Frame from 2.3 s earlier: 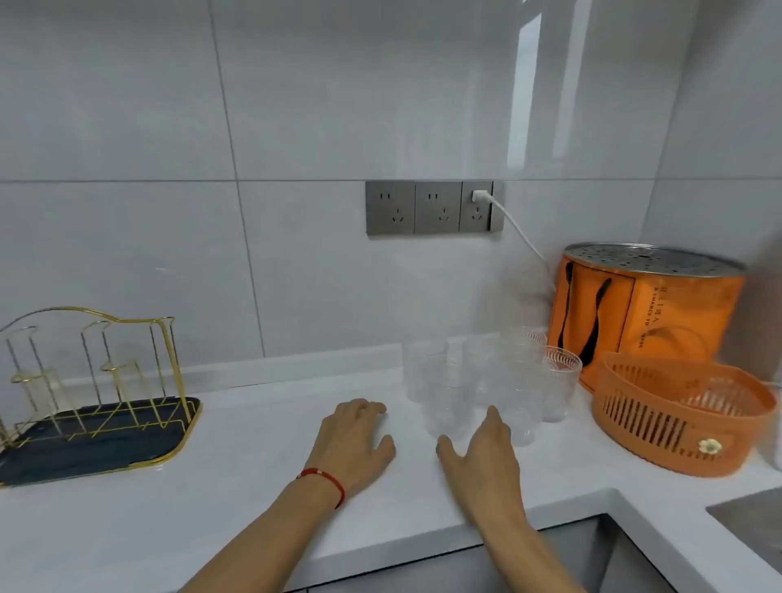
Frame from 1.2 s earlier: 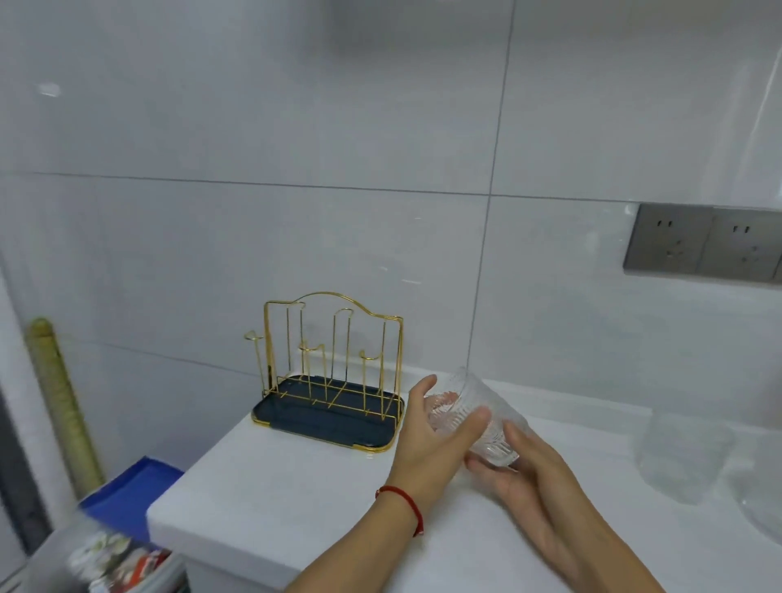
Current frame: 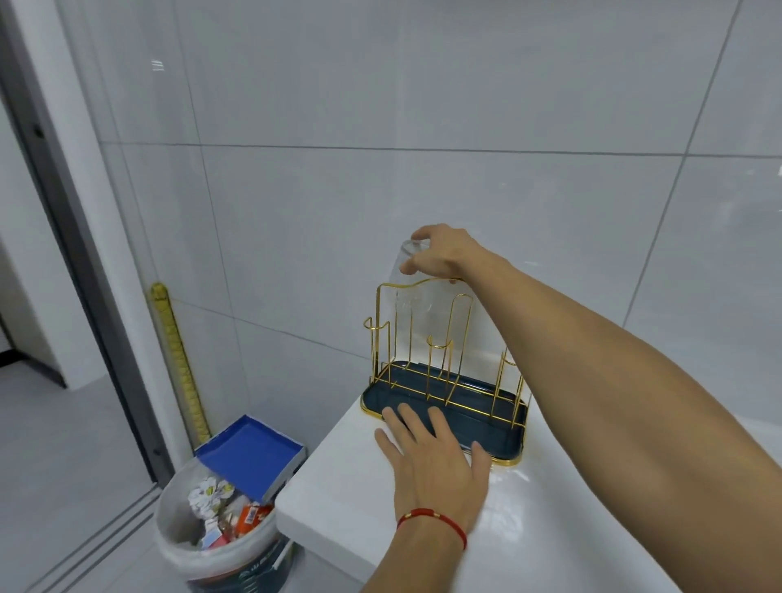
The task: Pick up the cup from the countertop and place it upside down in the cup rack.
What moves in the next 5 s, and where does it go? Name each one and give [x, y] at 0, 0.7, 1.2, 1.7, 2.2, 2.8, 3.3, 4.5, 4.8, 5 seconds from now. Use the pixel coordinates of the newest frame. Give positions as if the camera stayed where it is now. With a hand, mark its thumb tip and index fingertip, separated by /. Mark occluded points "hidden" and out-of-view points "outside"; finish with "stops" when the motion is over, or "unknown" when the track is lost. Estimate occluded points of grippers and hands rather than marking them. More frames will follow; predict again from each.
clear ribbed glass cup: [413, 274] [407, 309] stops
clear ribbed glass cup: outside outside outside outside outside outside [697, 487] [467, 304] [461, 321] [461, 321]
left hand: [473, 439]/[429, 405] [469, 440]/[431, 411] [469, 442]/[454, 444] outside outside outside [672, 471]/[606, 424] [508, 475]/[476, 418] [508, 476]/[472, 421] [506, 476]/[470, 420]
right hand: [403, 268]/[414, 237] [393, 293]/[395, 277] [602, 399]/[581, 383] outside outside outside [741, 486]/[709, 440] [469, 300]/[457, 271] [468, 320]/[450, 294] [472, 321]/[448, 292]

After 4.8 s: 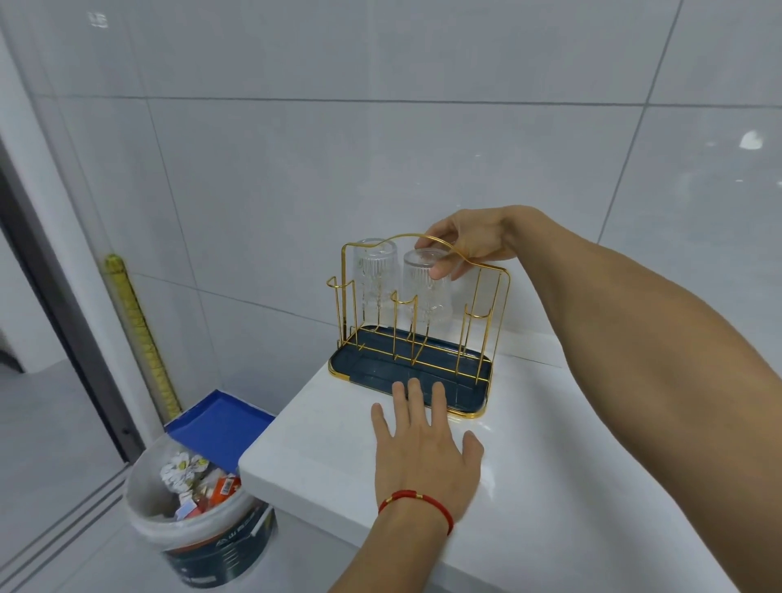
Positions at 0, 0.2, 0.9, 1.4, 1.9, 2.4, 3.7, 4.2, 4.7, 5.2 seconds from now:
clear ribbed glass cup: outside outside outside outside outside [681, 414] [493, 261] [478, 292] stops
left hand: [471, 427]/[438, 378] [469, 427]/[436, 377] [470, 451]/[486, 428] outside outside/[746, 449] [733, 427]/[659, 386] [491, 430]/[464, 396] [493, 429]/[464, 392] [494, 433]/[463, 411] [656, 482]/[644, 456]
right hand: [434, 280]/[417, 255] [438, 281]/[416, 253] [684, 440]/[656, 408] outside [779, 448]/outside [772, 451]/[741, 398] [487, 250]/[480, 226] [477, 291]/[466, 263] [570, 318]/[558, 313] outside

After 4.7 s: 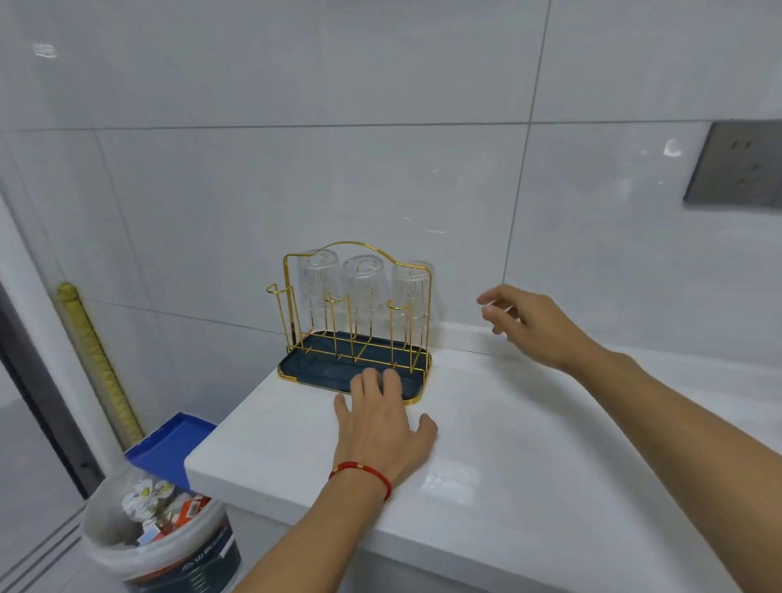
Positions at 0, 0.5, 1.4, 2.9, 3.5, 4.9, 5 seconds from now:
clear ribbed glass cup: outside outside outside [375, 255] [283, 291] [287, 317] [287, 317]
left hand: [425, 414]/[399, 398] [553, 439]/[545, 419] [712, 483]/[692, 433] [405, 411]/[392, 391] [391, 406]/[384, 396] [719, 466]/[709, 436] [755, 494]/[724, 456]
right hand: [486, 307]/[479, 304] [692, 439]/[677, 422] outside [377, 231]/[403, 198] [259, 276]/[295, 248] outside outside

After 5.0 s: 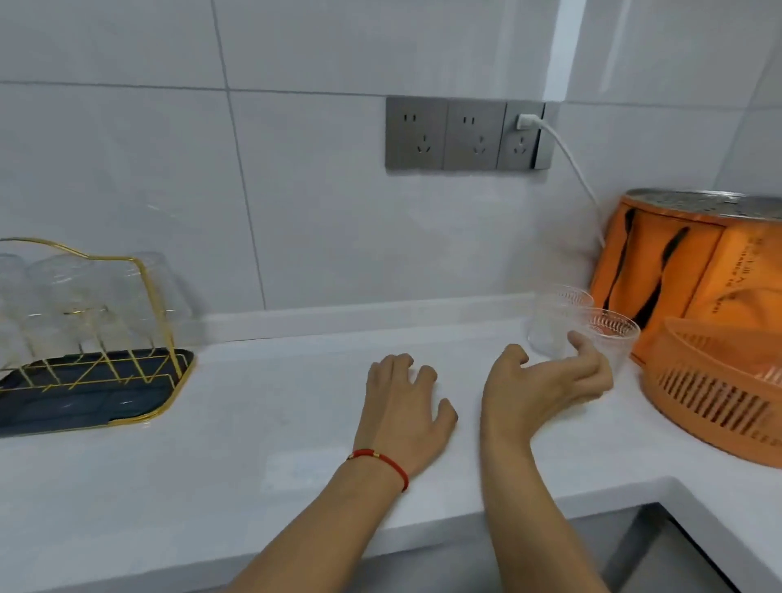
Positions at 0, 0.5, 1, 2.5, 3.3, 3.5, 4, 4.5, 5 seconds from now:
clear ribbed glass cup: [602, 344] [601, 342] [431, 342] outside stops
clear ribbed glass cup: [558, 319] [558, 319] [558, 319] [558, 319] [558, 319] [558, 319] [566, 315] [483, 336] [232, 384]
left hand: [444, 396]/[432, 373] [452, 401]/[436, 374] [449, 354]/[376, 301] [127, 458]/[126, 412] [276, 402]/[270, 371] [419, 403]/[413, 353] [475, 389]/[462, 359] [452, 341]/[427, 318] [203, 349]/[238, 355]
right hand: [518, 361]/[565, 340] [559, 342]/[640, 355] [409, 376]/[443, 310] outside [340, 361]/[326, 335] [473, 358]/[489, 333] [529, 329]/[590, 321] [468, 365]/[499, 316] [233, 386]/[263, 341]

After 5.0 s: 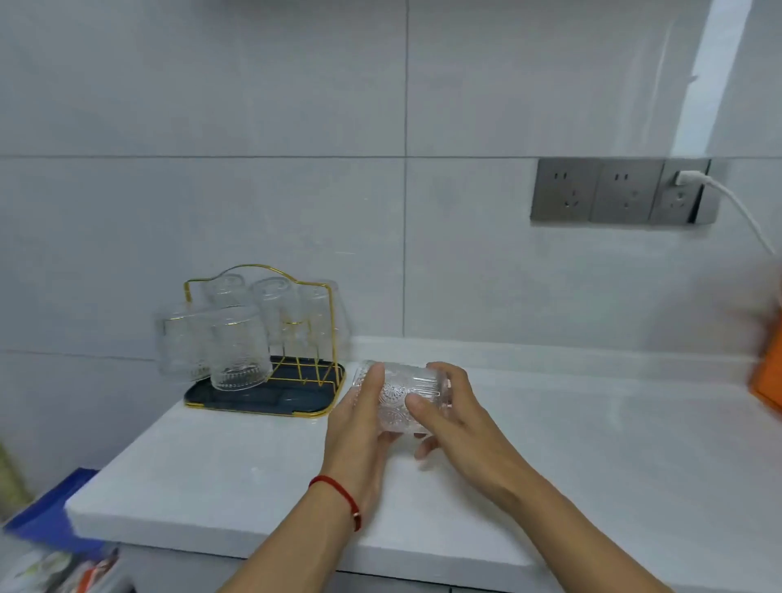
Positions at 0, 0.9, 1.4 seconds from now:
clear ribbed glass cup: [403, 396] [293, 345] [297, 351]
left hand: [383, 363]/[403, 373] [323, 447]/[311, 405] [324, 448]/[315, 406]
right hand: [412, 397]/[423, 364] [268, 330]/[288, 301] [268, 329]/[298, 299]

